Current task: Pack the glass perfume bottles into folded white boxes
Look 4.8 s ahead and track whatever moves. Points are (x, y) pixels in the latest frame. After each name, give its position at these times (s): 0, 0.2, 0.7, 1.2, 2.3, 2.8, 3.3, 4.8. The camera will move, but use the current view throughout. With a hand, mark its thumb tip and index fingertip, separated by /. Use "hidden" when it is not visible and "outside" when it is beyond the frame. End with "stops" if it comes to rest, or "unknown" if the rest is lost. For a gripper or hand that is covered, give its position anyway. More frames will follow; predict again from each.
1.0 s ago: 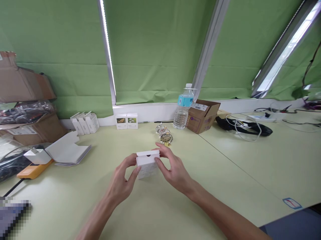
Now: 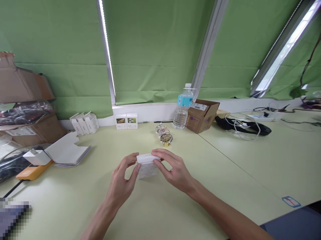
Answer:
white perfume box with flower picture: (147, 166) (147, 165) (147, 165) (148, 165) (145, 168) (144, 164) (140, 162) (121, 123)
left hand: (138, 167)/(139, 158) (138, 167)/(142, 158) (138, 165)/(142, 159) (139, 165)/(143, 159) (139, 175)/(136, 152) (143, 169)/(140, 158) (137, 171)/(138, 160) (136, 166)/(129, 155)
right hand: (157, 162)/(152, 155) (157, 162)/(151, 155) (158, 161)/(151, 156) (158, 161)/(151, 155) (155, 174)/(143, 161) (150, 171)/(147, 157) (145, 169)/(139, 154) (123, 129)/(120, 117)

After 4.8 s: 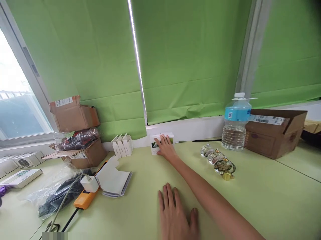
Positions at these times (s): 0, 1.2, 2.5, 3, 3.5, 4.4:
white perfume box with open flap: (128, 145) (128, 145) (130, 144) (138, 152) (151, 164) (180, 196)
left hand: (194, 212)/(177, 189) (150, 155)/(147, 154) (135, 148)/(130, 147) unknown
right hand: (160, 151)/(155, 139) (181, 194)/(174, 196) (174, 199)/(171, 198) (170, 195)/(170, 194) (176, 197)/(173, 195) (224, 200)/(223, 215)

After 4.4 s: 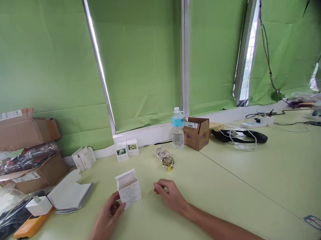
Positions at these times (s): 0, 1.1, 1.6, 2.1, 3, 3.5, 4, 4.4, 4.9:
white perfume box with open flap: (129, 190) (131, 180) stops
round glass perfume bottle: (168, 162) (167, 162) (168, 173) (162, 182) (148, 201) stops
gold bottle cap: (169, 168) (169, 168) (168, 182) (164, 191) (153, 212) stops
small gold spray nozzle: hidden hidden (176, 179) (175, 178) (174, 177) (151, 183) (146, 190) stops
left hand: (126, 202)/(126, 193) (129, 195)/(125, 191) (124, 191)/(119, 188) (142, 205)/(139, 193) (145, 208)/(143, 199) stops
right hand: (156, 184)/(156, 195) (172, 166)/(169, 162) (175, 180)/(173, 174) unknown

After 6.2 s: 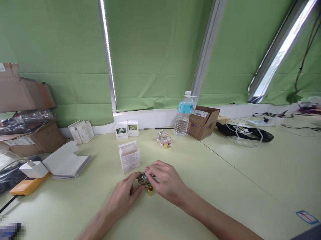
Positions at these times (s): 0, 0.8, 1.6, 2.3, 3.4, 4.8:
round glass perfume bottle: (144, 180) (145, 178) (146, 179) (144, 179) (147, 180) (149, 175)
gold bottle cap: (150, 190) (150, 190) (156, 168) (146, 170) (147, 171) (150, 166)
left hand: (142, 185)/(143, 176) (141, 185)/(142, 176) (141, 185)/(142, 176) (140, 186)/(142, 177) (123, 167)/(117, 161) (82, 167)/(83, 170)
right hand: (149, 173)/(148, 179) (149, 181)/(157, 186) (158, 173)/(152, 164) (148, 175)/(145, 171) (146, 182)/(149, 178) (154, 176)/(152, 172)

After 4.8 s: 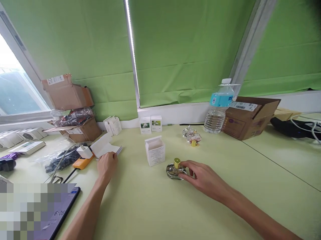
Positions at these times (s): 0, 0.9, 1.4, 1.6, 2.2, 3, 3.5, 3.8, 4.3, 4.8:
white perfume box with open flap: (155, 151) (155, 151) (155, 151) (155, 151) (155, 151) (158, 153) (179, 178) (180, 179) (181, 184) (181, 179)
round glass perfume bottle: (176, 171) (198, 156) stops
gold bottle cap: (177, 163) (196, 147) stops
white cardboard insert: (104, 146) (103, 135) (168, 168) (175, 165) (180, 178) (187, 170) (213, 148) (217, 149) (203, 161) (200, 164)
left hand: (115, 155)/(116, 158) (114, 146)/(115, 145) (173, 193)/(179, 191) (183, 206)/(187, 201) (169, 177)/(164, 160) (158, 162)/(157, 157) (169, 182)/(173, 173) (166, 183)/(165, 162) (167, 181)/(164, 162) (167, 181)/(168, 165)
right hand: (181, 173)/(179, 168) (202, 155)/(198, 146) (174, 181)/(172, 184) (180, 167)/(180, 177) (187, 161)/(180, 173) (186, 166)/(180, 164) (212, 151)/(205, 146) (212, 151)/(206, 147) (199, 163)/(193, 159) (202, 166)/(196, 156)

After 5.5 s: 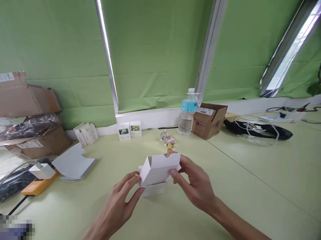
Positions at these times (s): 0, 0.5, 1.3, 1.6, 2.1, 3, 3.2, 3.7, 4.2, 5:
white perfume box with open flap: (153, 189) (153, 189) (154, 190) (153, 189) (151, 186) (145, 177) (147, 178) (146, 179) (152, 188) (151, 184)
round glass perfume bottle: (169, 159) (169, 159) (169, 159) (169, 159) (169, 159) (169, 159) (170, 162) (170, 160) (153, 177) (153, 184)
gold bottle cap: (170, 149) (170, 149) (170, 149) (170, 149) (170, 149) (170, 149) (170, 152) (171, 151) (177, 174) (160, 182)
white cardboard insert: (160, 169) (159, 171) (155, 173) (152, 175) (151, 178) (143, 166) (146, 169) (145, 170) hidden hidden
left hand: (139, 189)/(142, 179) (139, 189)/(145, 182) (140, 189)/(141, 175) (139, 188)/(139, 172) (138, 188)/(143, 176) (135, 180)/(132, 165) (136, 183)/(137, 170) (134, 184)/(138, 177) (138, 189)/(146, 182) (144, 194)/(148, 177)
right hand: (172, 172)/(169, 157) (171, 175)/(166, 164) (168, 178)/(161, 170) (166, 179)/(161, 177) (166, 180)/(159, 174) (176, 155)/(174, 144) (173, 158)/(173, 148) (170, 158)/(172, 157) (168, 179)/(164, 165) (161, 190)/(153, 180)

